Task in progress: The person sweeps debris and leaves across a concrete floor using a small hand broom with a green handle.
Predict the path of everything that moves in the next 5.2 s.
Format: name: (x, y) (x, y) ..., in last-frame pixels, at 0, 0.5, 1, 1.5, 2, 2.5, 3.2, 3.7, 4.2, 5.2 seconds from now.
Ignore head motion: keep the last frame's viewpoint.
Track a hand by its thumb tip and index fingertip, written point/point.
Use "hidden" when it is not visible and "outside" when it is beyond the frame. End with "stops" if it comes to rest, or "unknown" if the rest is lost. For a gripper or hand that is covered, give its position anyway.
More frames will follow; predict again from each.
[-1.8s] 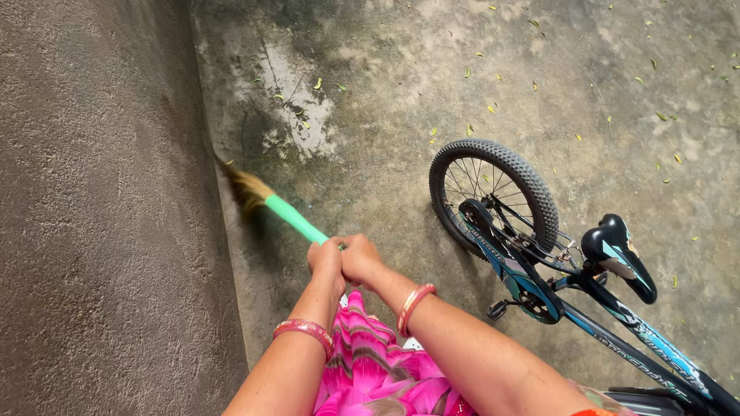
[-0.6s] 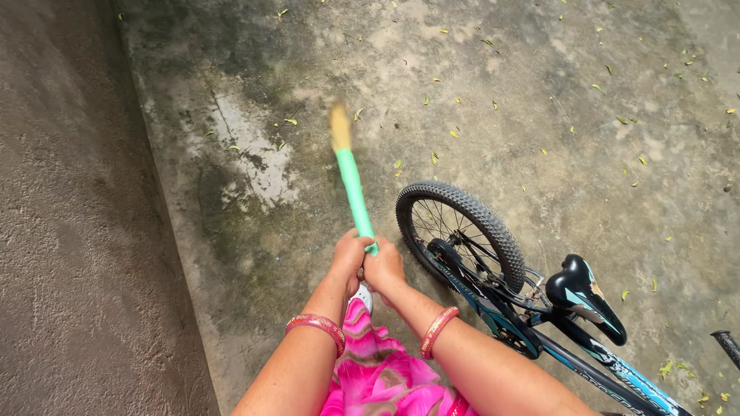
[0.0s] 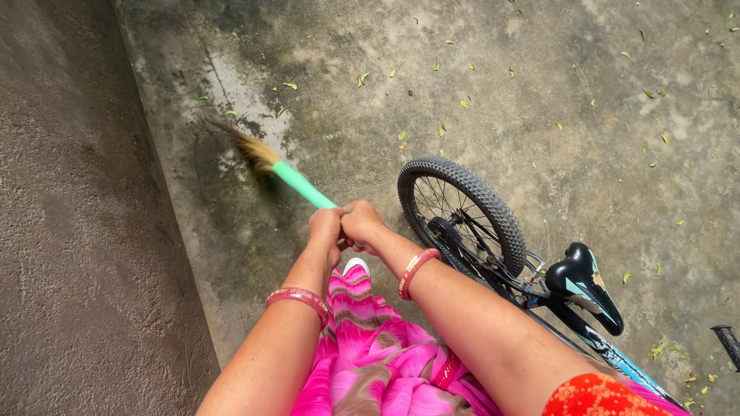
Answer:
grass broom with green handle: (286, 173) (359, 136) (217, 142) (299, 97) (171, 70) (224, 71) (271, 9) (378, 40) outside outside
left hand: (345, 209)/(345, 214) (374, 206)/(377, 199) (282, 180)/(285, 184) (292, 153)/(298, 161) (229, 132)/(234, 142) (261, 118)/(262, 131) (305, 76)/(305, 88) (396, 100)/(391, 110) (409, 74)/(406, 76) (391, 1)/(397, 10)
right hand: (340, 220)/(335, 225) (368, 213)/(370, 208) (275, 199)/(276, 185) (294, 154)/(290, 165) (208, 140)/(215, 133) (258, 136)/(253, 142) (295, 84)/(296, 92) (381, 111)/(379, 121) (403, 78)/(406, 73) outside

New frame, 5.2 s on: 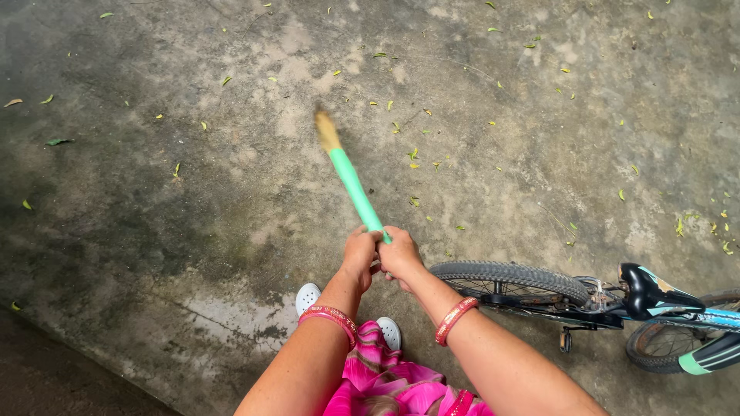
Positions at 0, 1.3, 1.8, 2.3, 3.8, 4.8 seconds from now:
grass broom with green handle: (346, 173) (316, 130) (282, 110) (431, 71) outside (378, 8)
left hand: (379, 235)/(383, 231) (328, 187)/(335, 190) (323, 153)/(323, 159) (429, 121)/(427, 125) (392, 43)/(374, 58) (387, 52)/(376, 65)
right hand: (377, 240)/(370, 237) (321, 194)/(324, 198) (314, 161)/(318, 156) (421, 123)/(419, 126) (381, 46)/(385, 45) (372, 64)/(374, 75)

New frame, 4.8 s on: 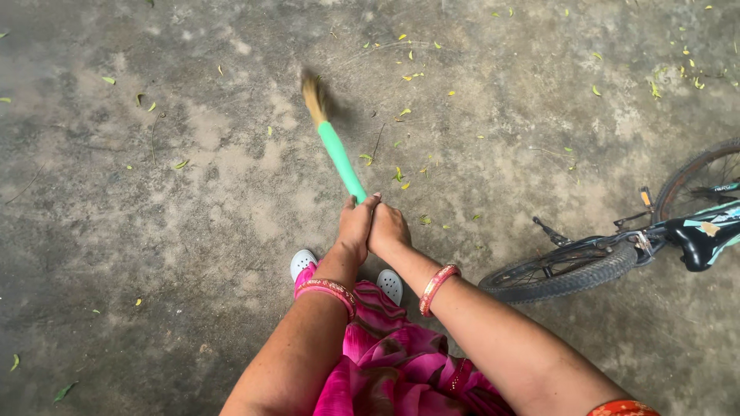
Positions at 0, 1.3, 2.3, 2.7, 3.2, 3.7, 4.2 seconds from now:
grass broom with green handle: (332, 143) (277, 106) (354, 49) (266, 36) (192, 61) outside outside
left hand: (376, 195)/(359, 194) (337, 167)/(315, 164) (376, 113)/(363, 115) (339, 99)/(317, 103) (271, 88)/(274, 100) (315, 24)/(317, 38) (304, 11)/(301, 25)
right hand: (367, 214)/(372, 218) (338, 185)/(340, 174) (374, 123)/(377, 124) (345, 96)/(343, 98) (280, 87)/(274, 87) (305, 44)/(314, 53) (296, 18)/(301, 22)

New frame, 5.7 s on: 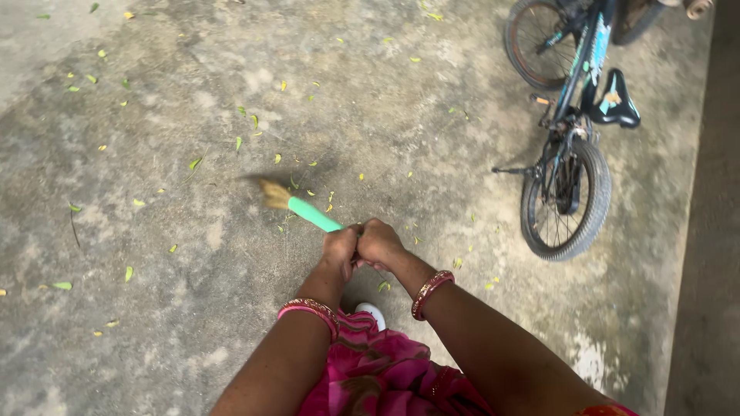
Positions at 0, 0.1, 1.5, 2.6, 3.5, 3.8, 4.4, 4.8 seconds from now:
grass broom with green handle: (301, 208) (301, 202) (456, 351) (312, 257) (246, 286) (260, 254) (358, 365) (314, 246)
left hand: (360, 224)/(364, 232) (357, 225)/(359, 231) outside (299, 352)/(296, 320) (251, 346)/(254, 340) (261, 343)/(266, 317) (324, 396)/(326, 393) (320, 336)/(312, 323)
right hand: (356, 248)/(357, 252) (352, 246)/(352, 246) (420, 415)/(429, 414) (286, 341)/(292, 334) (229, 333)/(223, 339) (245, 335)/(242, 340) (307, 362)/(298, 366) (282, 348)/(299, 327)

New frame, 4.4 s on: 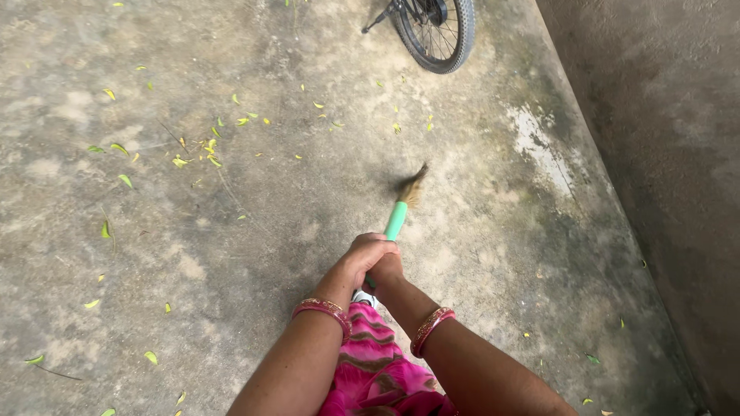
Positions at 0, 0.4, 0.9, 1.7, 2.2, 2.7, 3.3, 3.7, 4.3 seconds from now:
grass broom with green handle: (398, 216) (292, 166) (432, 154) (330, 132) (430, 114) (434, 129) (314, 67) (420, 78) (313, 53)
left hand: (395, 248)/(394, 249) (357, 217)/(343, 219) (432, 206)/(428, 203) (393, 171)/(382, 178) (450, 170)/(443, 172) (452, 162)/(447, 170) (374, 113)/(360, 121) (418, 118)/(416, 127) (355, 88)/(358, 97)
right hand: (362, 250)/(359, 258) (338, 256)/(334, 236) (389, 210)/(388, 216) (372, 209)/(370, 193) (423, 187)/(423, 188) (426, 185)/(428, 190) (363, 154)/(369, 152) (401, 136)/(401, 143) (350, 115)/(348, 114)

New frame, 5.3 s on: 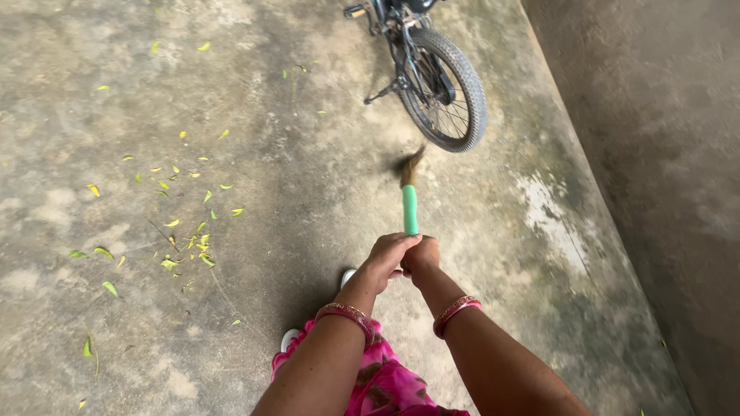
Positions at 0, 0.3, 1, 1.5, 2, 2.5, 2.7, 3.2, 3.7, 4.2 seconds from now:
grass broom with green handle: (409, 196) (339, 170) (353, 104) (333, 113) (277, 88) (333, 55) (285, 63) (177, 53) (307, 10) (242, 25)
left hand: (416, 237)/(416, 240) (373, 213)/(373, 221) (395, 154)/(393, 160) (371, 145)/(371, 156) (340, 145)/(325, 142) (348, 93)/(354, 105) (316, 99)/(318, 113) (267, 100)/(250, 105) (315, 54)/(322, 67) (293, 58)/(296, 71)
right hand: (406, 245)/(404, 252) (357, 236)/(362, 236) (377, 174)/(381, 171) (361, 165)/(365, 166) (342, 151)/(341, 140) (341, 111)/(345, 118) (312, 119)/(317, 116) (268, 109)/(272, 95) (305, 76)/(314, 78) (286, 67)/(286, 70)

